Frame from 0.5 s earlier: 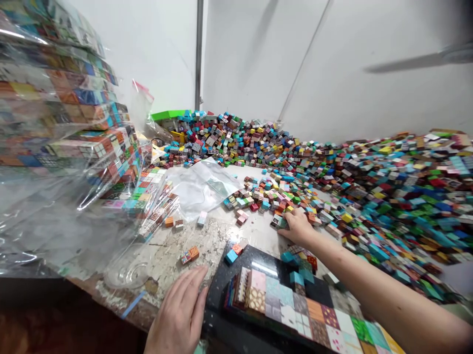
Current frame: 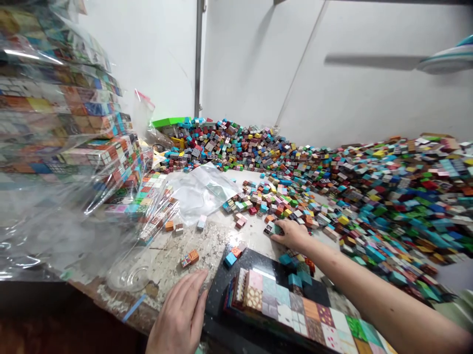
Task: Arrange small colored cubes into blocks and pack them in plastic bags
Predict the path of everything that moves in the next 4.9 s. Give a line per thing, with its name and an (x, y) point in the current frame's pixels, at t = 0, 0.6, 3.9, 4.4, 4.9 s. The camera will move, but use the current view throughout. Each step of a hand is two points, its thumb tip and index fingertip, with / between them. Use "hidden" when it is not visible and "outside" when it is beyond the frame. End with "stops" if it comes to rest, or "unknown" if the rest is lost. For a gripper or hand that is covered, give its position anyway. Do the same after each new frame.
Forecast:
black and green patterned cube piece: (271, 229) (299, 285) (277, 300) stops
left hand: (204, 297)/(208, 272) (216, 306)/(219, 268) unknown
right hand: (273, 235)/(275, 227) (315, 307)/(298, 267) (326, 232)/(337, 231) (321, 234)/(330, 238) (349, 261)/(350, 246)

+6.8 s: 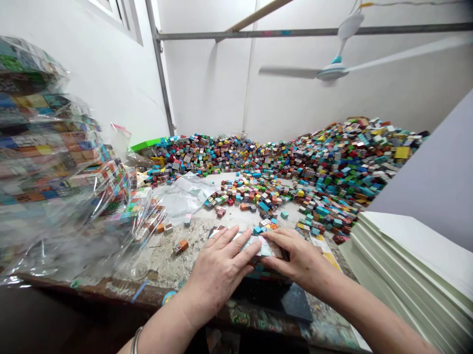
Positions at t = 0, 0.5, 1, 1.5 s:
left hand: (252, 265)/(261, 244) (222, 265)/(204, 231) (226, 271)/(211, 235) (189, 273)/(182, 249)
right hand: (264, 256)/(259, 244) (265, 256)/(260, 235) (265, 256)/(256, 235) (314, 235)/(313, 231)

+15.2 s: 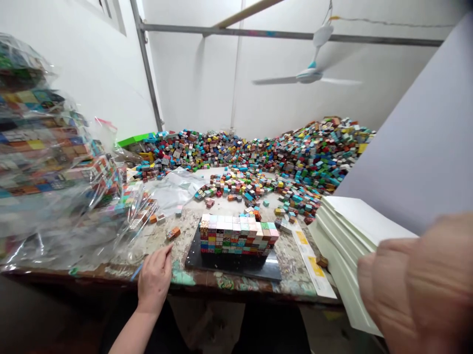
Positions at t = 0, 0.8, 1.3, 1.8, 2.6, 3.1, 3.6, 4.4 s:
gray cube cluster: (282, 224) (282, 224) (282, 224) (282, 225) (271, 225) stops
small teal-green cube: (266, 203) (266, 203) (266, 203) (266, 203) (266, 203) (266, 203) (266, 205) (274, 221)
left hand: (172, 255)/(173, 246) (173, 259)/(179, 245) (172, 256)/(173, 246) (168, 255)/(170, 246) (247, 240)/(250, 213) (255, 248)/(259, 223) (253, 246)/(259, 223) (253, 244)/(258, 222)

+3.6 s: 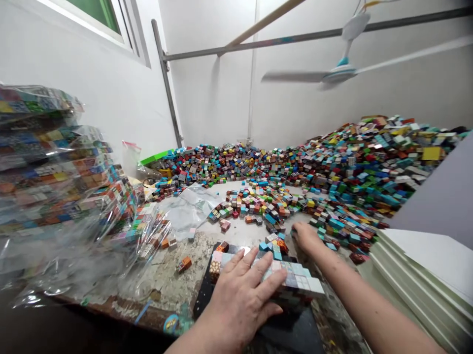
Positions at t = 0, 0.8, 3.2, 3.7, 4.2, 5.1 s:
small teal-green cube: (293, 232) (308, 270) (310, 266) stops
left hand: (280, 311)/(286, 274) (280, 306)/(286, 272) (255, 300)/(256, 238) (267, 295)/(277, 257) (266, 288)/(273, 264) (270, 295)/(271, 257)
right hand: (287, 230)/(289, 229) (322, 275)/(304, 262) unknown

